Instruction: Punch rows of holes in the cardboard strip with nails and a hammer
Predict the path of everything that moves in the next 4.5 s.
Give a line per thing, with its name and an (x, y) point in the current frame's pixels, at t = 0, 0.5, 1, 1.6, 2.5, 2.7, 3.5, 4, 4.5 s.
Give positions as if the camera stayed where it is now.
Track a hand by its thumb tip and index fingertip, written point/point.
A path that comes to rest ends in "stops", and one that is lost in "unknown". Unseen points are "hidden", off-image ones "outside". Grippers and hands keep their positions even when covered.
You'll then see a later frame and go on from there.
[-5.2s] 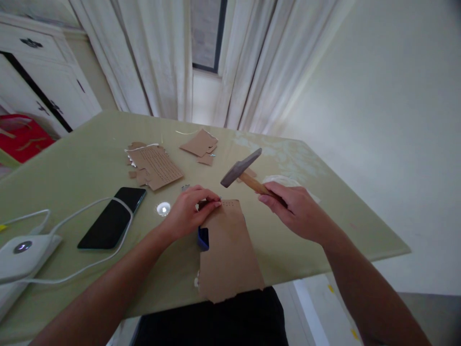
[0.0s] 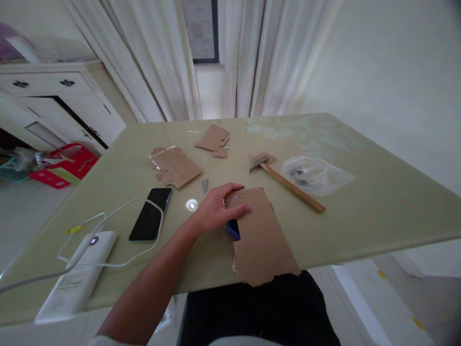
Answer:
small steel nail: hidden hidden hidden hidden hidden hidden (230, 183) (241, 191) (243, 192)
left hand: (250, 207)/(244, 189) (249, 207)/(244, 189) (215, 178)/(213, 177) (203, 185)/(200, 188) (198, 186)/(194, 186) (197, 187)/(193, 189) (232, 182)/(230, 178) (237, 187)/(237, 188) (239, 190)/(245, 192)

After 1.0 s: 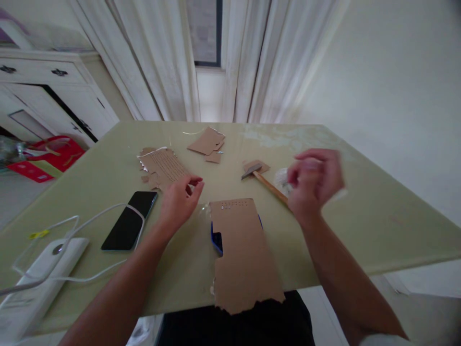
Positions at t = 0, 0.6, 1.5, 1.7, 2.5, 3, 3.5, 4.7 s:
small steel nail: hidden hidden hidden hidden (217, 193) (228, 201) (231, 203) (233, 202)
left hand: (203, 185)/(202, 183) (191, 190)/(188, 193) (187, 191)/(182, 191) (185, 192)/(181, 195) (220, 192)/(217, 187) (225, 197)/(225, 198) (227, 201)/(233, 203) (230, 201)/(235, 205)
right hand: (289, 160)/(280, 161) (259, 184)/(260, 178) stops

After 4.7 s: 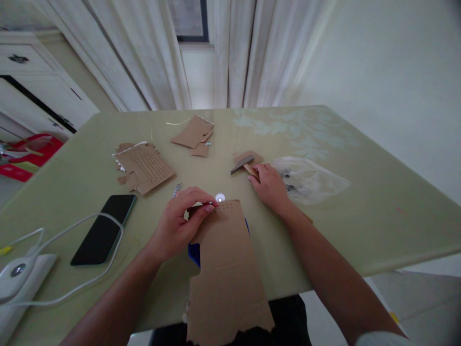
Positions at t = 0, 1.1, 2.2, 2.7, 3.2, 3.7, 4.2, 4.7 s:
wooden-handled hammer: (265, 186) (279, 187) (272, 187) (270, 175) (255, 198) (261, 193) (254, 206) (258, 213)
left hand: (212, 204)/(217, 209) (214, 205)/(220, 208) (215, 207)/(221, 211) (218, 208)/(224, 213) (218, 208)/(224, 214) (218, 209)/(225, 214) (226, 228)/(225, 210) (227, 229)/(223, 211)
right hand: (252, 176)/(251, 172) (256, 177)/(258, 176) (253, 178)/(254, 177) (260, 162)/(257, 178) (245, 191)/(253, 211) (244, 190)/(253, 211) (241, 201)/(251, 220) (235, 204)/(251, 222)

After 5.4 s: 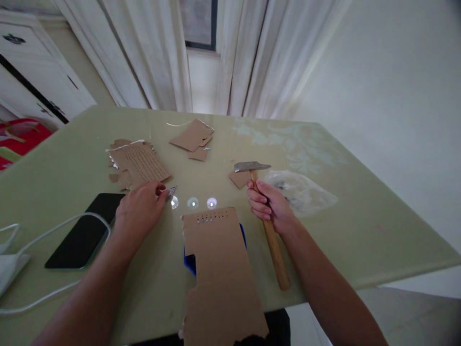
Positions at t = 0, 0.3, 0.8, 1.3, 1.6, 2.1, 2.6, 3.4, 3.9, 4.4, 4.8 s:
wooden-handled hammer: (265, 215) (265, 217) (262, 218) (259, 220) (259, 219) (258, 220) (257, 220) (265, 224) (260, 229) (264, 216) (259, 224)
long cardboard strip with punched holes: (220, 277) (220, 277) (220, 277) (223, 278) (223, 278) (225, 279) (225, 279) (228, 284) (231, 280) stops
small steel nail: hidden hidden (177, 183) (214, 216) (213, 215) (213, 216) (213, 215) (221, 217) (220, 218) (223, 215) hidden
left hand: (166, 191)/(164, 192) (163, 193)/(162, 194) (175, 188)/(176, 186) (209, 213)/(213, 215) (209, 214)/(215, 217) (210, 215)/(216, 217) (209, 215)/(215, 218) (219, 218)/(222, 221) (218, 217)/(223, 219) (221, 218)/(225, 219) (226, 228)/(224, 212)
right hand: (256, 182)/(252, 188) (255, 183)/(250, 190) (252, 185)/(247, 192) (247, 187)/(242, 195) (247, 187)/(241, 195) (245, 188)/(241, 197) (245, 189)/(239, 197) (251, 198)/(244, 208) (249, 229)/(263, 239) (248, 218)/(263, 232) (243, 222)/(259, 238)

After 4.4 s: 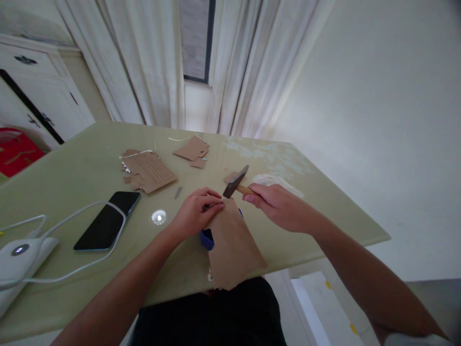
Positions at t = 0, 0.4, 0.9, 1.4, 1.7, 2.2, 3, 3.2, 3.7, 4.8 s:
wooden-handled hammer: (254, 194) (250, 201) (254, 188) (253, 203) (252, 205) (251, 206) stops
small steel nail: hidden hidden hidden hidden hidden hidden hidden hidden (186, 170) (221, 201)
left hand: (223, 204)/(225, 206) (226, 211)/(224, 201) (228, 213)/(224, 194) (221, 215)/(221, 202) (184, 188)/(182, 189) (178, 192)/(176, 194) (180, 189)/(180, 191) (182, 187)/(181, 190) (189, 171)/(185, 169) (221, 199)/(219, 202)
right hand: (244, 195)/(253, 205) (240, 200)/(251, 211) (243, 188)/(246, 199) (245, 178)/(238, 184) (243, 179)/(237, 186) (243, 180)/(235, 187) (239, 179)/(233, 186) stops

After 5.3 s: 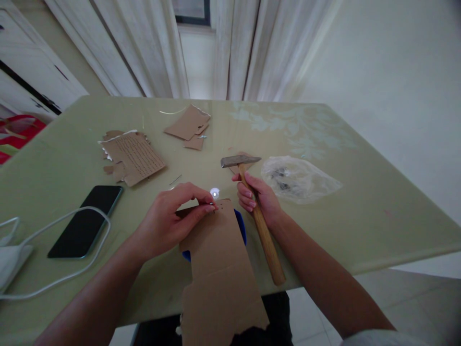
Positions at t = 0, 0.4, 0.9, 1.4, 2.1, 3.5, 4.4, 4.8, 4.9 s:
wooden-handled hammer: (255, 209) (254, 209) (274, 196) (284, 202) (269, 210) (265, 204) (257, 211) (252, 213) (252, 213)
small steel nail: (175, 180) (175, 180) (175, 180) (175, 180) (175, 180) (203, 174) (207, 201) (216, 208) (216, 209)
left hand: (212, 205)/(212, 207) (213, 207)/(216, 209) (216, 208)/(219, 208) (217, 207)/(220, 209) (224, 223)/(225, 204) (197, 180)/(200, 181) (206, 203)/(207, 200) (216, 211)/(219, 210) (217, 212)/(220, 212)
right hand: (242, 171)/(234, 180) (240, 171)/(234, 180) (254, 197)/(257, 203) (257, 199)/(268, 215) (250, 209)/(256, 218) (247, 160)/(242, 172) (244, 167)/(236, 180) (239, 172)/(230, 184) (239, 171)/(230, 184)

